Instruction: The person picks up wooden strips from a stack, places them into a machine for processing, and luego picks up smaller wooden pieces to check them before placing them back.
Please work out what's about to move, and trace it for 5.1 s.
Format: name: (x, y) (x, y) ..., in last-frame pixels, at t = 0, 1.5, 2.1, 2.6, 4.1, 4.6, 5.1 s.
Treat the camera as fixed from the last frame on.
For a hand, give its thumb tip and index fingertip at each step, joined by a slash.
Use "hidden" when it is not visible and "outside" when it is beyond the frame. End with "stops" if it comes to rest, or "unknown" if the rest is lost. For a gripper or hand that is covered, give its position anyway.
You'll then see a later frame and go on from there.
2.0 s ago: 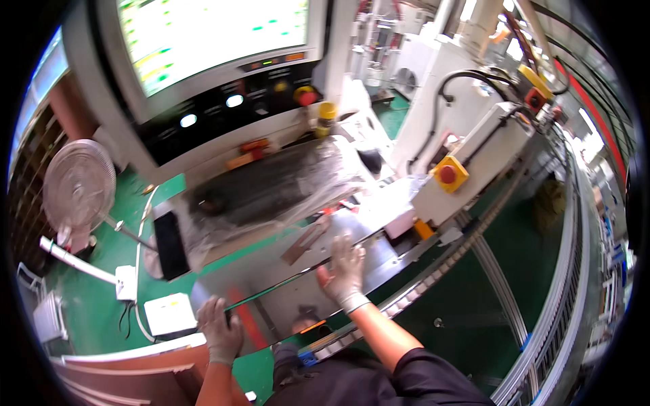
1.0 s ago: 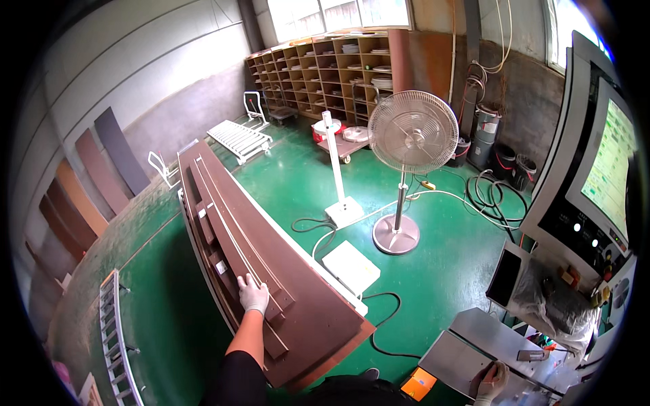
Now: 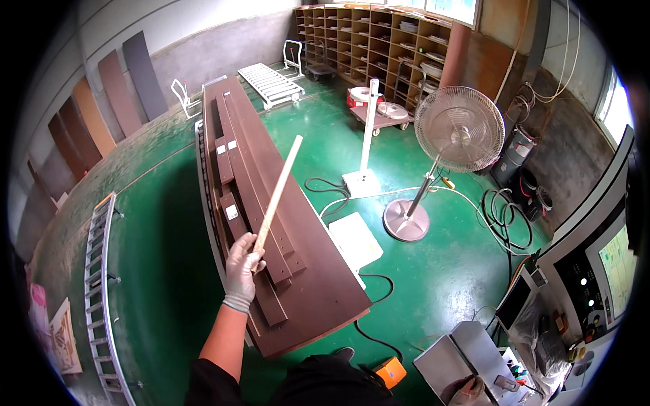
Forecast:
short brown wooden strip: (276, 201) (234, 201) stops
long brown wooden strip: (250, 181) (250, 181) (258, 186) (263, 172) (318, 228) (437, 326) (480, 388)
left hand: (255, 254)/(251, 236) (296, 253)/(282, 238) (283, 253)/(283, 231) (299, 245)/(299, 238) (369, 335)/(383, 320) (397, 355)/(422, 338) (415, 366)/(437, 356)
right hand: (474, 376)/(476, 377) (474, 383)/(477, 381) (472, 382)/(475, 380) (471, 381)/(473, 379) (436, 374)/(442, 367) outside/(468, 404) outside

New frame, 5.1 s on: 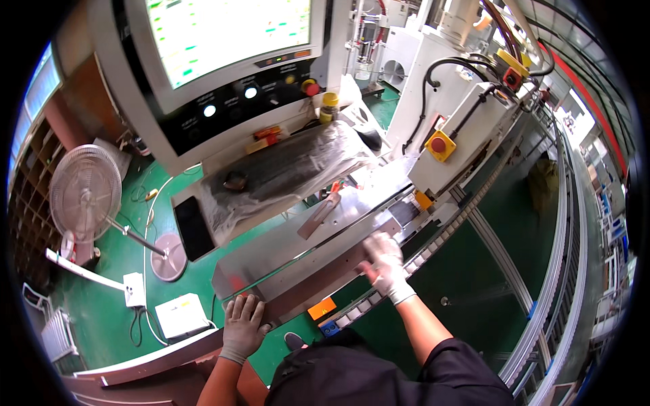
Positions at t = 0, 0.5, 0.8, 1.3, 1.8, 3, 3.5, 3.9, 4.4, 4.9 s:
long brown wooden strip: (262, 316) (306, 262) (317, 254) (344, 237) (368, 218) (315, 256) (321, 245) (329, 237) (361, 211) (385, 200)
left hand: (268, 327)/(260, 304) (280, 293)/(277, 271) (278, 291)/(274, 269) (317, 267)/(312, 244) (343, 246)/(340, 222) (277, 295)/(251, 279) (279, 292)/(253, 276) (279, 295)/(256, 278) (266, 295)/(254, 276) (265, 292)/(256, 274)
right hand: (366, 260)/(377, 235) (362, 241)/(373, 216) (396, 243)/(395, 231) (417, 250)/(415, 244) (413, 248)/(412, 241) (422, 247)/(420, 242) (368, 234)/(365, 238) (365, 225)/(366, 236) stops

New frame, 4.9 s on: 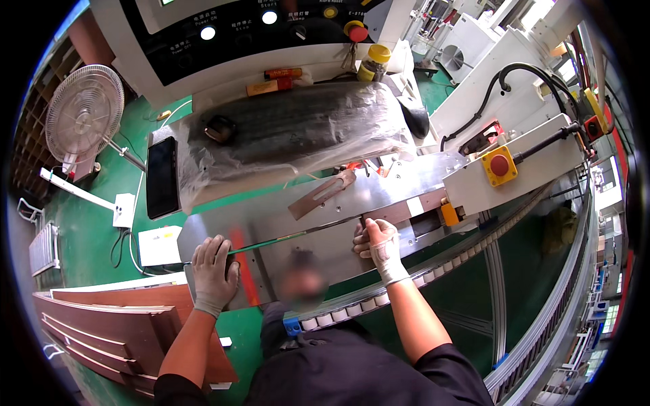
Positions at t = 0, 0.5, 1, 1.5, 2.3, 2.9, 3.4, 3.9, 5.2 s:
long brown wooden strip: (85, 338) (85, 338) (81, 344) (78, 327) (97, 335) (100, 335) (117, 334) (94, 353) (210, 287)
left hand: (234, 266)/(227, 244) (225, 270)/(217, 258) (137, 337)/(127, 342) (131, 314)/(123, 317) (179, 335)/(167, 315) (173, 329)/(146, 303) (104, 323)/(110, 316) (78, 319)/(84, 333) (100, 295)/(102, 293)
right hand: (368, 219)/(363, 232) (344, 234)/(345, 236) (289, 246)/(294, 247) (295, 245)/(299, 247) (291, 252)/(291, 249) (259, 300)/(261, 288) (414, 275)/(401, 267) (475, 295)/(470, 298) (341, 256)/(341, 258)

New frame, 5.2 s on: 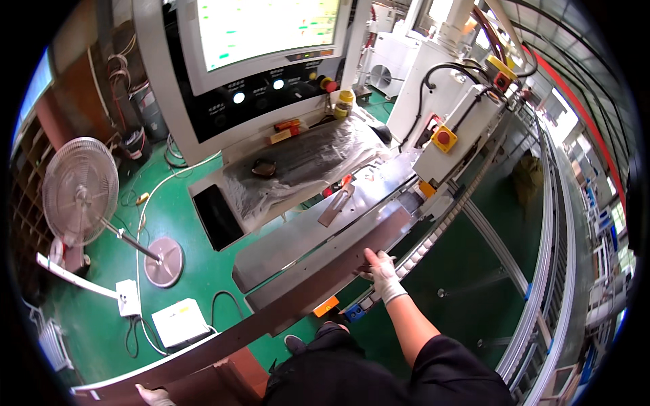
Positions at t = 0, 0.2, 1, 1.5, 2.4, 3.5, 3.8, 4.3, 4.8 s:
long brown wooden strip: (266, 320) (278, 290) (306, 267) (313, 261) (311, 262) (352, 239) (369, 224) (391, 207) (409, 190)
left hand: (139, 377)/(140, 377) (139, 354)/(148, 348) (179, 343)/(185, 333) (234, 318)/(245, 308) (236, 320)/(249, 315) (242, 322)/(245, 319) (246, 318)/(251, 320) (247, 319)/(254, 324) (268, 319)/(262, 318)
right hand: (366, 249)/(365, 254) (353, 256)/(351, 263) (379, 223)/(377, 237) (386, 217)/(392, 221) (382, 224)/(381, 233) (382, 227)/(380, 235) (381, 227)/(379, 235) (382, 226)/(379, 238) (378, 223)/(379, 228)

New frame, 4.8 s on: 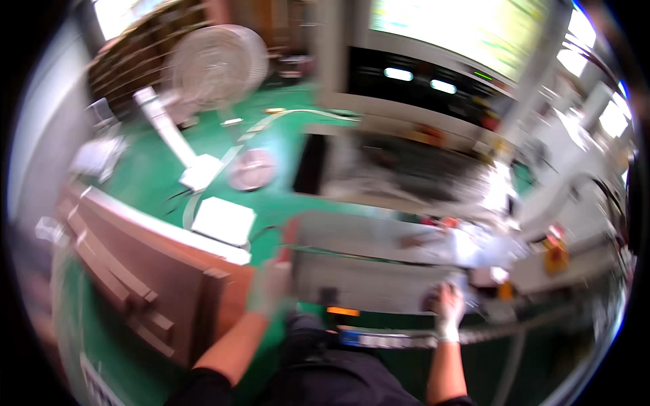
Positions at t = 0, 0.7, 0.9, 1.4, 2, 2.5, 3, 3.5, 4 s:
long brown wooden strip: (114, 266) (92, 267) (93, 262) (91, 257) (106, 251) (127, 255) (137, 259) (219, 285) (294, 283)
left hand: (282, 279)/(279, 274) (164, 291)/(151, 283) (165, 288)/(159, 285) (191, 294)/(185, 286) (227, 304)/(214, 283) (169, 287)/(176, 285) (144, 269)/(154, 263) (140, 252)/(150, 248) (157, 241)/(167, 242)
right hand: (441, 283)/(438, 288) (345, 263)/(349, 267) (345, 262)/(349, 265) (350, 263)/(353, 268) (352, 263)/(352, 266) (249, 309)/(254, 288) (271, 311)/(277, 296) (437, 312)/(445, 306) (393, 286)/(416, 277)

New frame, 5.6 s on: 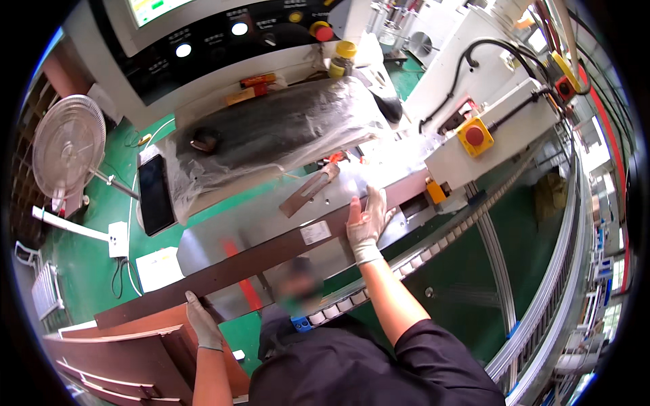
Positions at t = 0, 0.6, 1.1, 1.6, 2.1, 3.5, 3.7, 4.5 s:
long brown wooden strip: (269, 254) (279, 253) (290, 245) (313, 238) (344, 221) (406, 171) hidden hidden
left hand: (187, 291)/(202, 287) (182, 297)/(200, 291) (180, 299)/(197, 292) (183, 297)/(202, 292) (186, 297)/(199, 290) (187, 291)/(196, 289) (210, 296)/(212, 298) (155, 370)/(145, 374)
right hand: (353, 199)/(369, 186) (342, 202)/(356, 187) (340, 204)/(352, 188) (340, 204)/(352, 188) (340, 205)/(350, 190) (377, 187)/(377, 178) (379, 193)/(378, 186) (255, 248)/(257, 248)

